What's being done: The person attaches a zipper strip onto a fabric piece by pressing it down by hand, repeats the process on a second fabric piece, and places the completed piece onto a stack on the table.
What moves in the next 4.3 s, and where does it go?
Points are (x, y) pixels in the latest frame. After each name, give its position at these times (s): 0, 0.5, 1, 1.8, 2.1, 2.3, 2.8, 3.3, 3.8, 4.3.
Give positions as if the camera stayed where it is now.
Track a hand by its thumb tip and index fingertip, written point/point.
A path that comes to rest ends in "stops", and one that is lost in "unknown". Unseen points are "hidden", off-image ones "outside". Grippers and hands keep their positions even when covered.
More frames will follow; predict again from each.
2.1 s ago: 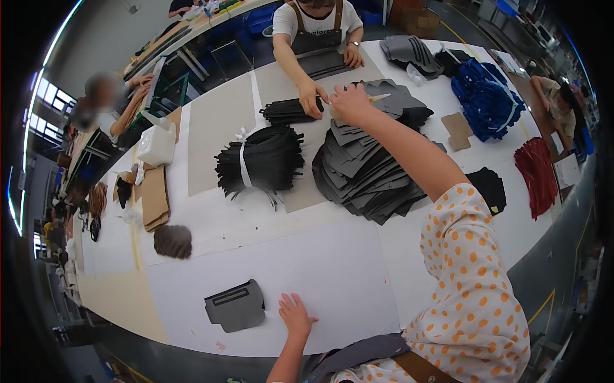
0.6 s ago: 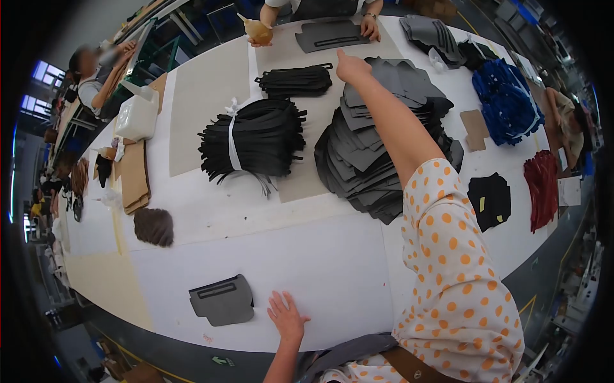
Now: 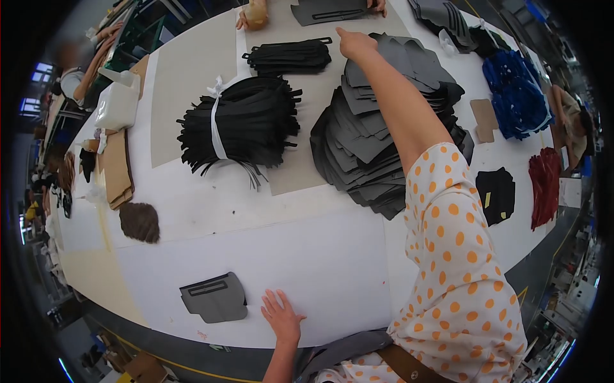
left hand: (304, 318)/(278, 293) (303, 317)/(279, 294) (304, 314)/(278, 291) (276, 366)/(271, 355) (256, 369)/(251, 360) (259, 371)/(256, 362) (251, 363)/(248, 355) (227, 322)/(214, 312) (227, 320)/(213, 309) (215, 310)/(202, 299)
right hand: (344, 42)/(339, 29) (347, 38)/(341, 24) (318, 289)/(310, 273) unknown

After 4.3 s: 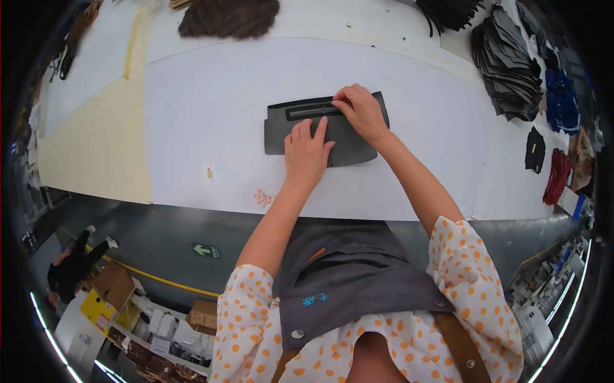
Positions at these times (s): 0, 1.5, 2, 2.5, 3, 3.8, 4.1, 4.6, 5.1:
gray fabric panel with zipper strip: outside outside outside outside outside (510, 153) (465, 166) (459, 164) (456, 162)
left hand: (331, 144)/(323, 120) (415, 147)/(418, 123) (432, 105)/(431, 85) (429, 106)/(429, 85) (430, 106)/(430, 85) (410, 118)/(404, 102) (432, 154)/(435, 141) (443, 165)/(450, 157) (438, 168)/(447, 154)
right hand: (336, 103)/(340, 100) (459, 82)/(463, 76) (495, 17)/(491, 16) outside outside (525, 145)/(517, 136) (485, 154)/(485, 148) (461, 167)/(463, 161) (453, 170)/(457, 160)

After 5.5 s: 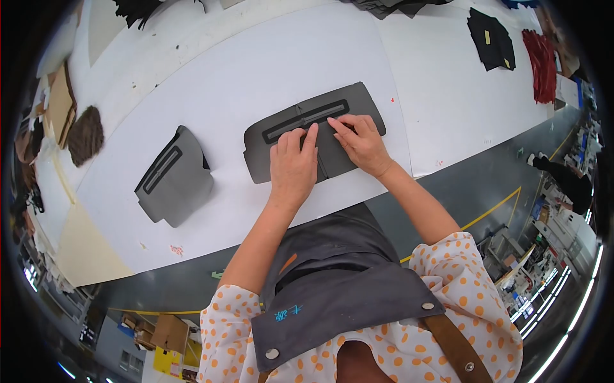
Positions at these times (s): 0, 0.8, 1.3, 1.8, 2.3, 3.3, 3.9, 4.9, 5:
left hand: (312, 151)/(314, 127) (298, 160)/(302, 134) unknown
right hand: (338, 136)/(333, 120) (321, 144)/(311, 128) (321, 144)/(313, 128) (322, 143)/(315, 127) (323, 143)/(315, 128) (326, 142)/(318, 128) (326, 142)/(319, 131) stops

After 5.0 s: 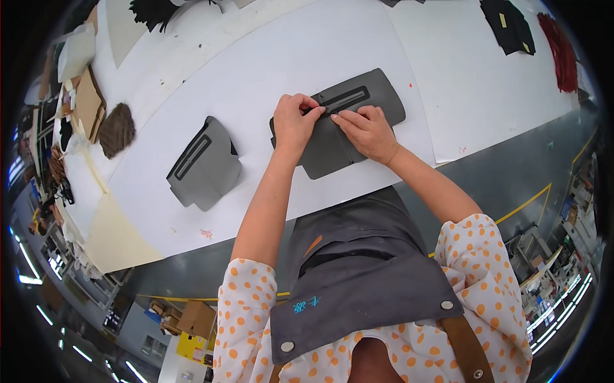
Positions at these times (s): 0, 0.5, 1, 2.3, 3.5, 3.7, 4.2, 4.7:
left hand: (320, 111)/(313, 108) (318, 125)/(317, 113) (326, 137)/(331, 114) (328, 145)/(332, 115) (320, 110)/(325, 103) (323, 111)/(326, 104) (337, 103)/(331, 102) (338, 102)/(330, 100)
right hand: (348, 128)/(335, 117) (347, 117)/(341, 108) (331, 98)/(337, 94) (335, 103)/(339, 98) (357, 131)/(348, 115) stops

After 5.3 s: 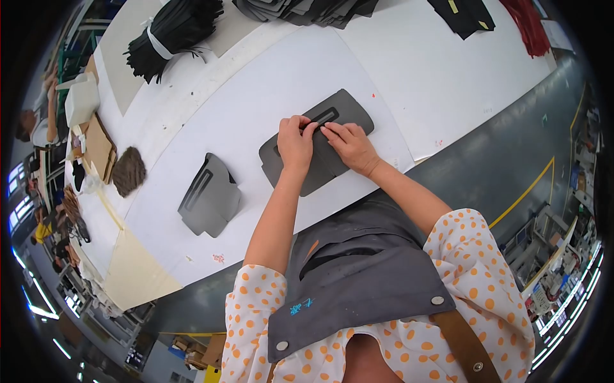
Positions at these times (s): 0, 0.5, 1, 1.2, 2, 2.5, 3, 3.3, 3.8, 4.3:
gray fabric panel with zipper strip: (318, 141) (315, 144) (316, 146) (313, 141) (257, 77) (266, 84) (259, 81) (262, 81) (259, 31) outside
left hand: (314, 125)/(307, 122) (279, 162)/(255, 153) (278, 156)/(266, 154) (271, 151)/(268, 150) (224, 113)/(225, 112) (247, 120)/(244, 122) (240, 118)/(218, 116) (245, 119)/(226, 119) (240, 64)/(241, 67) (271, 96)/(251, 86)
right hand: (333, 143)/(324, 129) (359, 108)/(363, 91) (347, 116)/(355, 108) (338, 108)/(344, 105) (254, 34)/(260, 31) (246, 44)/(246, 36) (270, 65)/(259, 54) (274, 48)/(277, 32) outside outside

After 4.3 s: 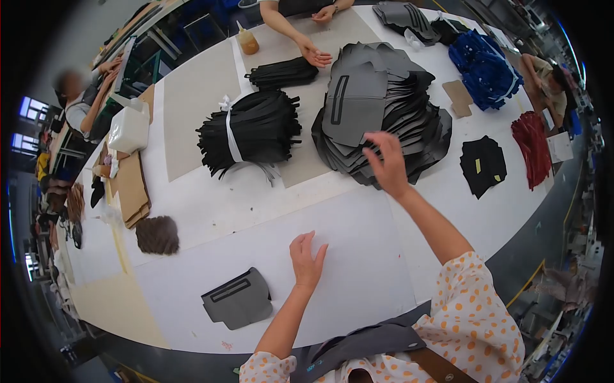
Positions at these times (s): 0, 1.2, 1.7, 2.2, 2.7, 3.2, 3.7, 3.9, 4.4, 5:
gray fabric panel with zipper strip and black edge: (237, 299) (237, 299) (237, 299) (237, 299) (237, 299) (237, 299) (237, 299) (237, 299) (236, 299) (351, 80)
left hand: (326, 246)/(312, 232) (323, 259)/(312, 244) unknown
right hand: (366, 152)/(369, 137) (347, 247)/(339, 234) stops

